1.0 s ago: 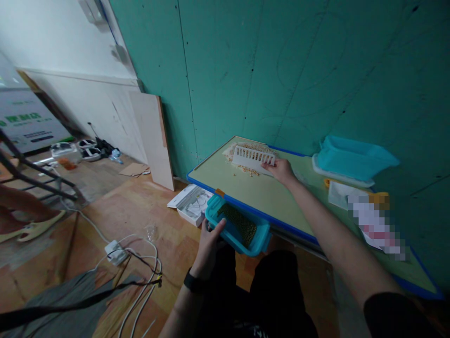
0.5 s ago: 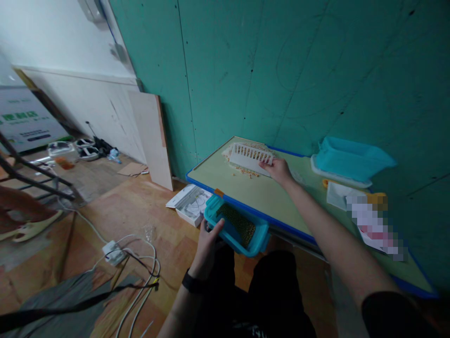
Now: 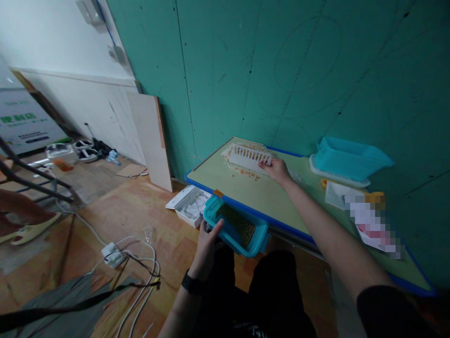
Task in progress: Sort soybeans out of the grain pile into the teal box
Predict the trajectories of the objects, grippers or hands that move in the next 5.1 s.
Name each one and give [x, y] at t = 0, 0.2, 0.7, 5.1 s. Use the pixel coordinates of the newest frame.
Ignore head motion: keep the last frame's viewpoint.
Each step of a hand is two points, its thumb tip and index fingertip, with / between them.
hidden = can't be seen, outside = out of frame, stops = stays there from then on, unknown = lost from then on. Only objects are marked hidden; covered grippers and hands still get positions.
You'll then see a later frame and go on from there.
white slotted plastic scraper: [250, 159] [250, 158] [252, 160] [250, 171]
left hand: [223, 216]/[214, 214] [223, 216]/[214, 214] [223, 216]/[215, 214] [212, 215]/[208, 213]
right hand: [257, 164]/[258, 166] [256, 165]/[258, 167] [259, 165]/[263, 167] [258, 178]/[258, 181]

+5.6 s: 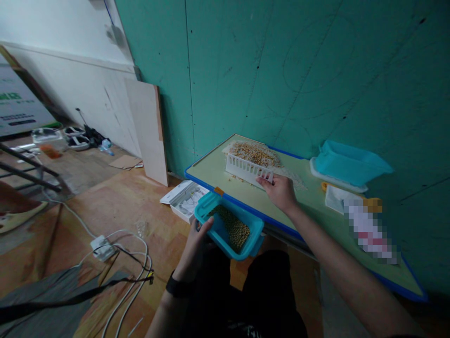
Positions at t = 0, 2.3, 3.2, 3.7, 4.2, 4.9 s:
white slotted plastic scraper: [249, 171] [243, 176] [261, 170] stops
left hand: [213, 213]/[207, 211] [209, 208]/[208, 208] [222, 214]/[213, 210] [220, 213]/[211, 211] stops
right hand: [256, 178]/[256, 181] [251, 183]/[251, 185] [268, 176]/[269, 178] [264, 179]/[267, 185] [266, 179]/[272, 189] [266, 180]/[268, 184]

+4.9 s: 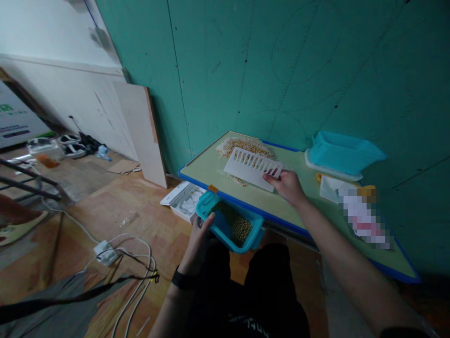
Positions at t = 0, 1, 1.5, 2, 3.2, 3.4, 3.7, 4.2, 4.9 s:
white slotted plastic scraper: [252, 168] [251, 171] [249, 174] [248, 177] [249, 198] [256, 181] [255, 163] [241, 167] [237, 168]
right hand: [258, 175]/[262, 179] [258, 177]/[262, 183] [256, 180]/[261, 184] [255, 183]/[259, 187] [255, 206]/[253, 206] [263, 187]/[263, 188] [259, 167]/[264, 170] [245, 170]/[251, 172] [243, 174]/[248, 174]

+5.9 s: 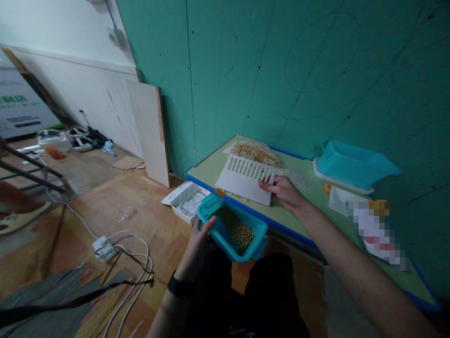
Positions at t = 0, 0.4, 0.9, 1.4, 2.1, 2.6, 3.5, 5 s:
teal plastic box with latches: [233, 227] [234, 228] [234, 228] [235, 230] [234, 230] [234, 230] [235, 230] [242, 233]
white slotted plastic scraper: [245, 179] [250, 185] [259, 179] [267, 170] [262, 174] [262, 174] [260, 177] [255, 185]
left hand: [214, 214]/[211, 211] [214, 213]/[212, 212] [215, 213]/[212, 211] [218, 217]/[214, 213] [218, 216]/[214, 213] [218, 217]/[214, 214] [218, 217]/[214, 214] [225, 218]/[222, 213]
right hand: [254, 186]/[257, 186] [259, 191]/[261, 193] [267, 187]/[268, 189] [269, 172]/[276, 175] [267, 178]/[272, 178] [268, 178]/[273, 178] [267, 182]/[271, 180] [266, 190]/[266, 190]

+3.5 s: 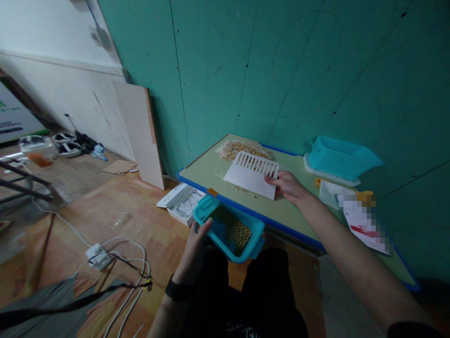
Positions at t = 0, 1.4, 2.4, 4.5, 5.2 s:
white slotted plastic scraper: [252, 175] [246, 182] [285, 204] [259, 194] [258, 198]
right hand: [258, 179]/[262, 177] [256, 187]/[257, 187] [296, 211]/[292, 211] [266, 198]/[267, 201] [265, 205]/[266, 208]

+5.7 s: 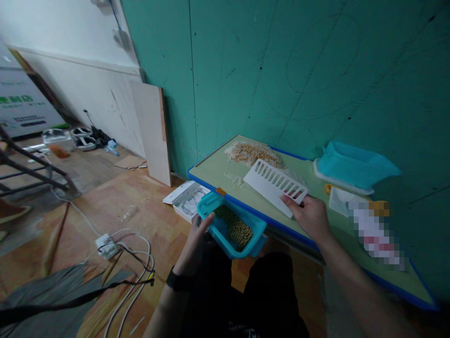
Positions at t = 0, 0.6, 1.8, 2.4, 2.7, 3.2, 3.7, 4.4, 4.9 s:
teal plastic box with latches: [231, 225] [226, 222] [220, 217] [212, 212] [208, 212] [219, 238] [223, 239] [228, 240] [227, 231]
white slotted plastic scraper: [275, 187] [265, 183] [256, 187] [236, 183] [234, 185] [202, 177] [229, 177] [288, 187] [284, 154]
left hand: [213, 211]/[211, 209] [207, 210]/[207, 209] [204, 205]/[203, 205] [196, 200]/[196, 200] [192, 199]/[193, 200] [200, 220]/[201, 216] [205, 224]/[204, 220] [214, 226]/[210, 219] [213, 221]/[207, 217]
right hand: [281, 195]/[283, 202] [272, 190]/[275, 201] [263, 194]/[264, 201] [245, 191]/[244, 197] [244, 192]/[243, 197] [211, 189]/[209, 185] [240, 191]/[236, 191] [310, 202]/[296, 194] [289, 166]/[288, 170]

